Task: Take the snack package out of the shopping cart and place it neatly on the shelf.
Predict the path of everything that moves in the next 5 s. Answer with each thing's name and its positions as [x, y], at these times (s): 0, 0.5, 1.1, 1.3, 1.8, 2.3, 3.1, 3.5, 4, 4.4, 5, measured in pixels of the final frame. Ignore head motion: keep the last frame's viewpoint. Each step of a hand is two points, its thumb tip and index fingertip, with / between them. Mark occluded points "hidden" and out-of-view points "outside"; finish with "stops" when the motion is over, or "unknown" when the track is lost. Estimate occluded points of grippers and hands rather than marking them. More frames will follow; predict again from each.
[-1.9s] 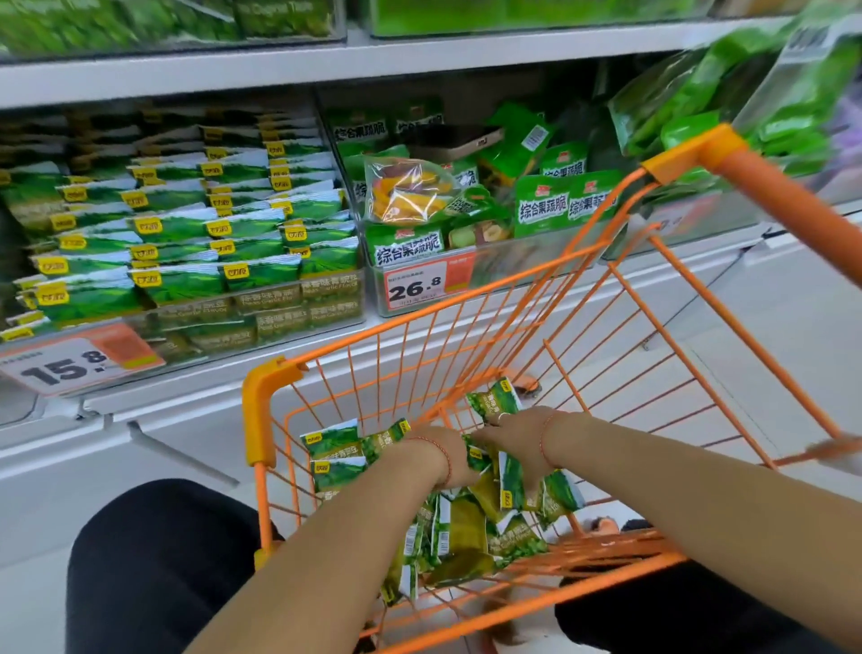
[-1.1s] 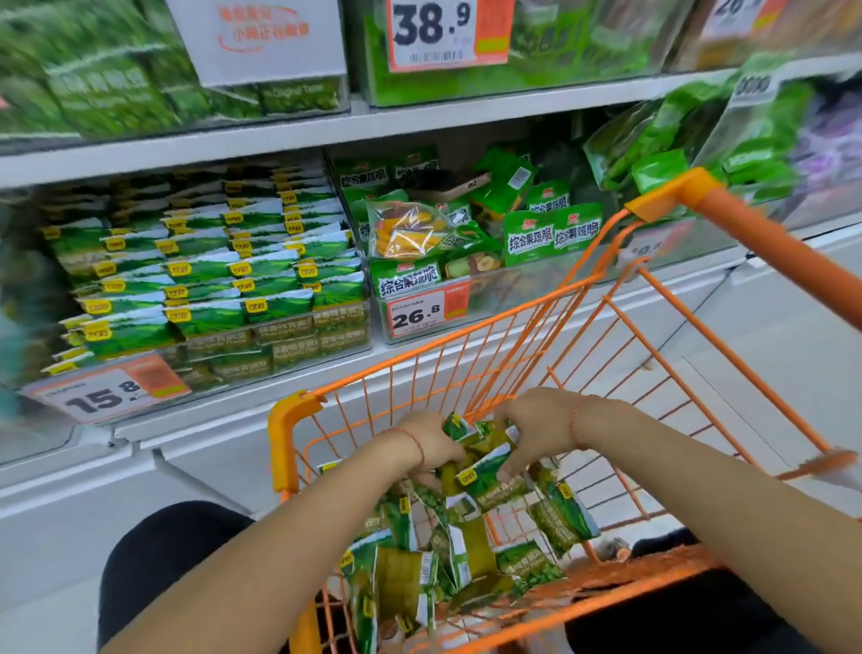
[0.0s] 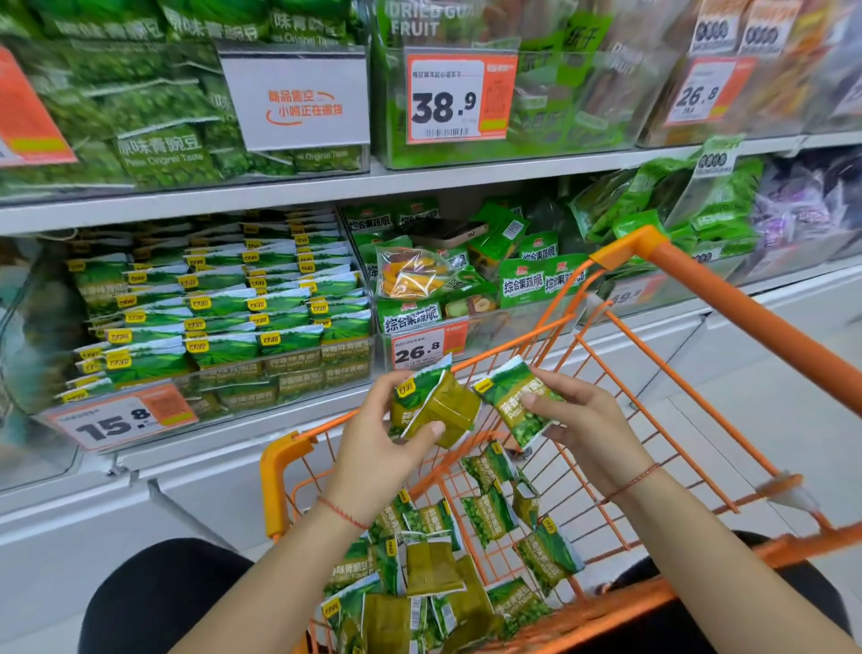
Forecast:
bunch of green pea snack packets: [465, 405] [469, 426] [464, 413] [465, 415] [455, 438] [470, 404] [478, 403] [337, 369] [91, 369] [38, 305] [94, 300]
left hand: [441, 421]/[425, 377] [454, 444]/[454, 415] [440, 410]/[446, 411] [447, 418]/[447, 401] [462, 427]/[454, 406] [452, 381]/[454, 382] [477, 366]/[427, 347] [303, 327]/[287, 303] [65, 360]/[20, 292] outside [15, 346]/outside
right hand: [520, 398]/[520, 367] [482, 387]/[462, 393] [496, 391]/[503, 377] [477, 408]/[489, 382] [472, 417]/[467, 415] [485, 400]/[471, 388] [475, 398]/[457, 386] [304, 371]/[330, 348] [90, 406]/[92, 353] [35, 330]/[31, 270] [95, 315]/[80, 262]

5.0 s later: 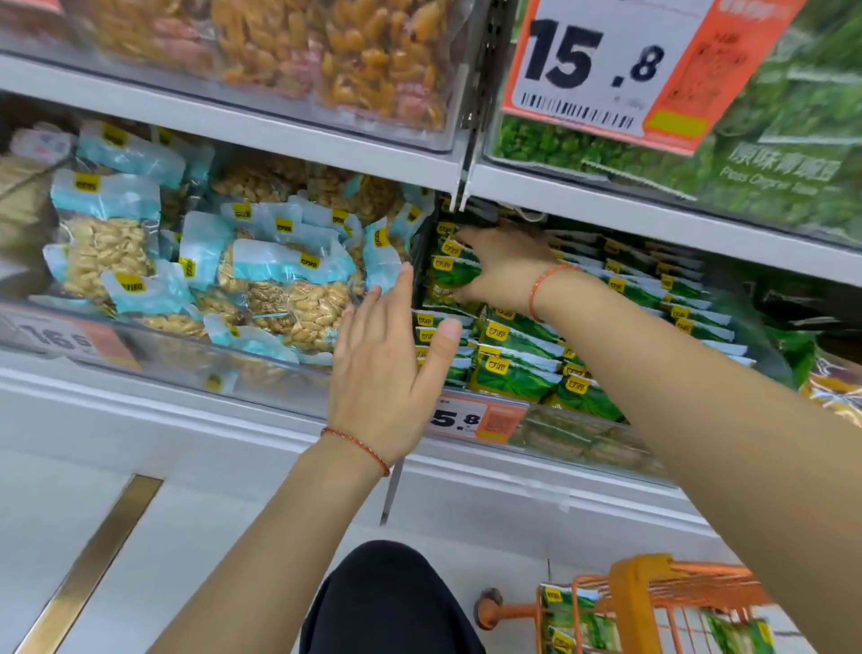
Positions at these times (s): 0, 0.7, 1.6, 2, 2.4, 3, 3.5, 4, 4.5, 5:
left hand: [450, 322]/[407, 261] [454, 322]/[408, 263] [495, 356]/[459, 289] outside outside outside outside outside outside outside
right hand: [450, 286]/[452, 224] [439, 290]/[464, 245] [692, 448]/[652, 427] outside outside outside outside/[849, 633] outside outside outside

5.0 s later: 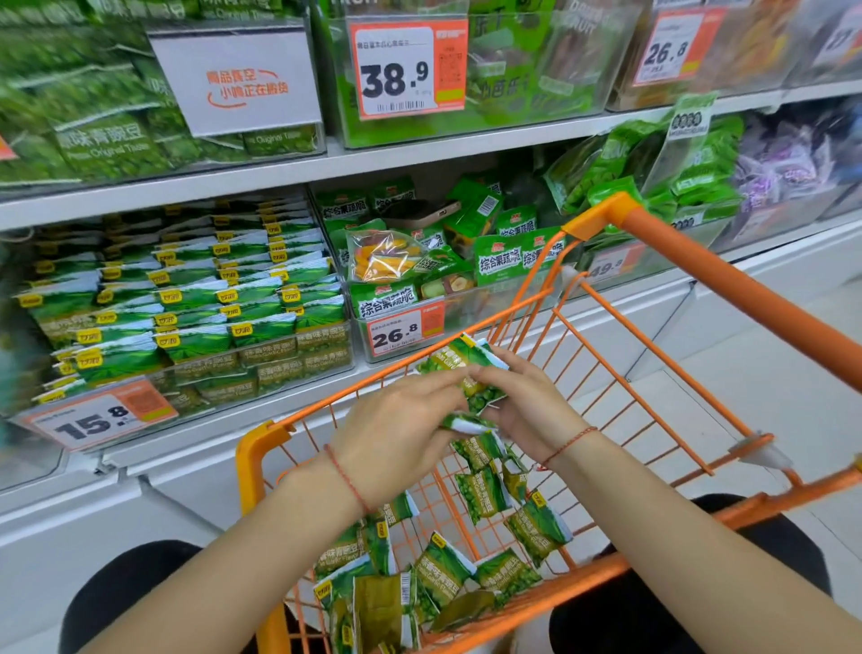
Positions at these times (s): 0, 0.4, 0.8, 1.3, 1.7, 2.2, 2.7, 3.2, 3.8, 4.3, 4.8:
bunch of green pea snack packets: [462, 378] [441, 389] [436, 388] [451, 378] [444, 381] [277, 356] [32, 348] [38, 317] [51, 319] [61, 329] [48, 349]
left hand: [457, 445]/[460, 419] [402, 398]/[427, 374] [426, 392]/[420, 342] [446, 391]/[446, 370] [446, 390]/[448, 369] [286, 355]/[282, 321] [23, 370]/outside [9, 384]/outside [8, 372]/outside [34, 371]/outside [29, 371]/outside
right hand: [465, 370]/[472, 346] [447, 389]/[437, 351] [454, 391]/[447, 345] [477, 371]/[471, 345] [464, 360]/[447, 353] [255, 371]/[288, 361] [1, 392]/[12, 307] [4, 336]/[36, 296] [34, 352]/[32, 289] [44, 353]/[48, 301] [148, 324]/[144, 322]

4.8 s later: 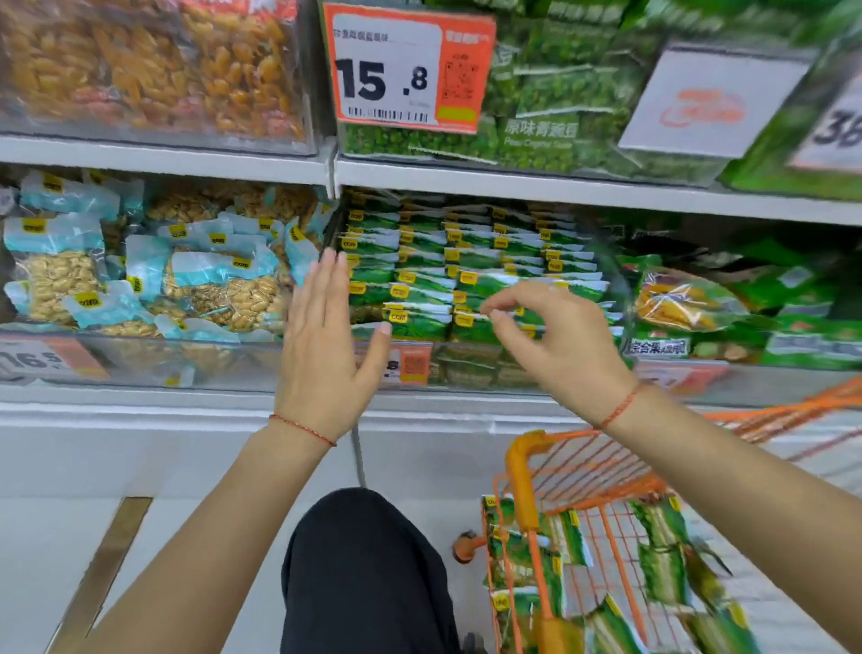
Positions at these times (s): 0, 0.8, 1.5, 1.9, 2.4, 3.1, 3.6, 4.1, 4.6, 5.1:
bunch of green pea snack packets: hidden [609, 642] [660, 558] [679, 558] [628, 567] [710, 524] [734, 514] [731, 517] [717, 491] [726, 471]
left hand: [385, 318]/[343, 253] [537, 558]/[533, 548] [686, 540]/[675, 528] [700, 537]/[674, 535] [660, 545]/[625, 526] [715, 495]/[707, 506] [721, 479]/[730, 490] [713, 480]/[723, 488] [688, 445]/[688, 451] [719, 429]/[700, 405]
right hand: [491, 309]/[481, 304] [618, 629]/[608, 582] [682, 535]/[656, 520] [693, 498]/[672, 509] [727, 560]/[704, 551] [737, 475]/[741, 494] [774, 444]/[830, 512] [760, 472]/[758, 492] [767, 488]/[717, 456] [720, 473]/[709, 442]

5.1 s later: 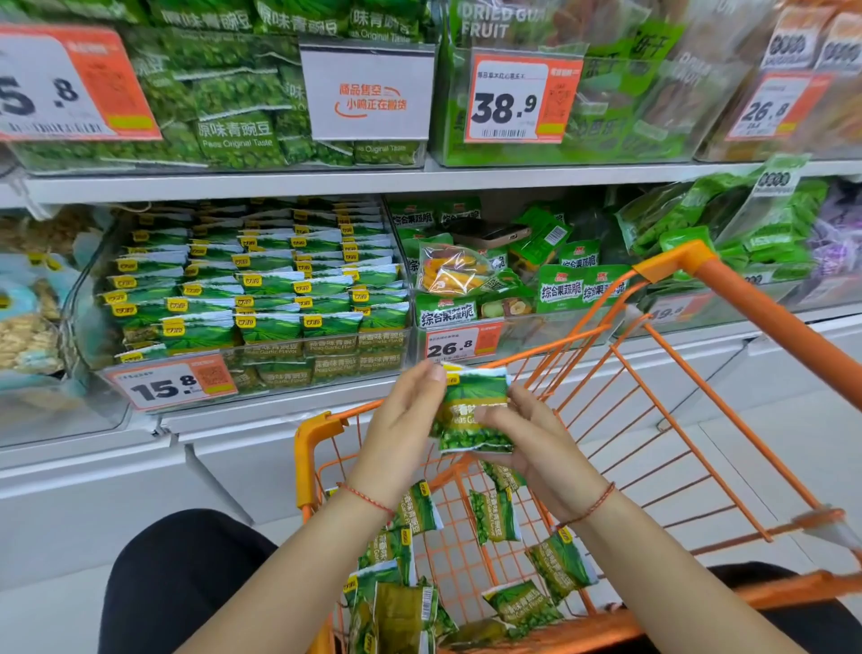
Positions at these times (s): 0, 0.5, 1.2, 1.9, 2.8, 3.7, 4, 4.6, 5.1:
bunch of green pea snack packets: [471, 407] [433, 384] [166, 357] [123, 294] [115, 313] [117, 330] [120, 325] [125, 341] [125, 341]
left hand: [447, 371]/[448, 355] [434, 401]/[436, 354] [173, 371]/[125, 304] [125, 287]/[123, 278] [56, 239]/[64, 255] [51, 262]/[66, 284] [110, 290]/[124, 282] [136, 337]/[137, 322] [406, 455]/[406, 453]
right hand: [468, 410]/[468, 386] [424, 402]/[433, 356] [149, 398]/[173, 322] [144, 321]/[138, 269] [127, 339]/[108, 277] [107, 349]/[129, 309] [105, 347]/[129, 305] [187, 315]/[190, 301] [435, 499]/[435, 485]

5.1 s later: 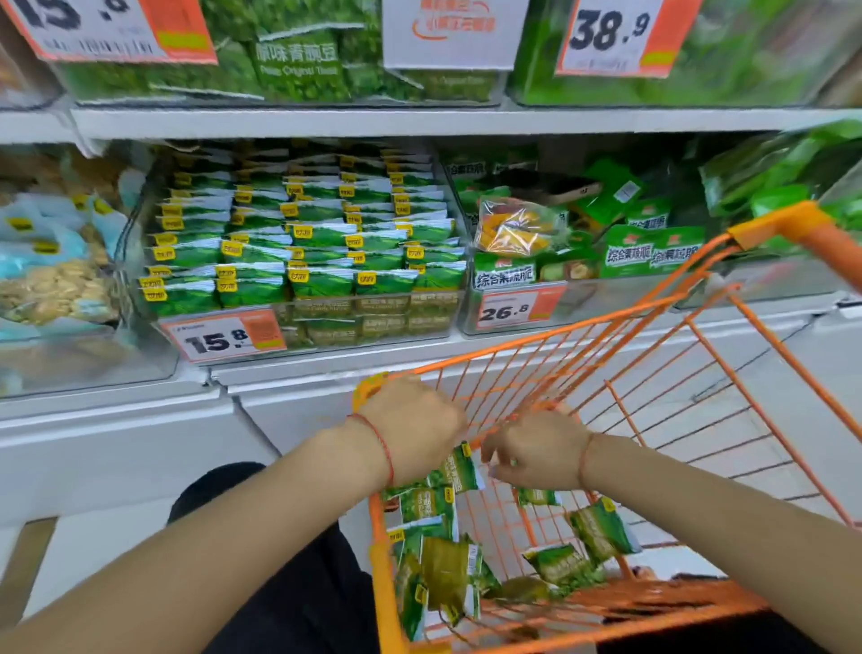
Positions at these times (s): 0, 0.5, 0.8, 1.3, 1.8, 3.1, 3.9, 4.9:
bunch of green pea snack packets: [444, 570] [440, 570] [437, 567] [489, 484] [575, 376] [582, 373] [540, 373] [323, 306]
left hand: [463, 422]/[460, 420] [480, 419]/[469, 420] [482, 420]/[469, 416] [495, 393]/[487, 372] [535, 364]/[528, 366] [533, 389]/[524, 376] [563, 397]/[557, 372] [339, 277]/[289, 256]
right hand: [485, 465]/[482, 451] [436, 590]/[461, 555] [427, 580]/[444, 529] [487, 493]/[497, 472] [602, 356]/[592, 356] [639, 361]/[669, 321] [552, 365]/[539, 342] [365, 307]/[365, 271]

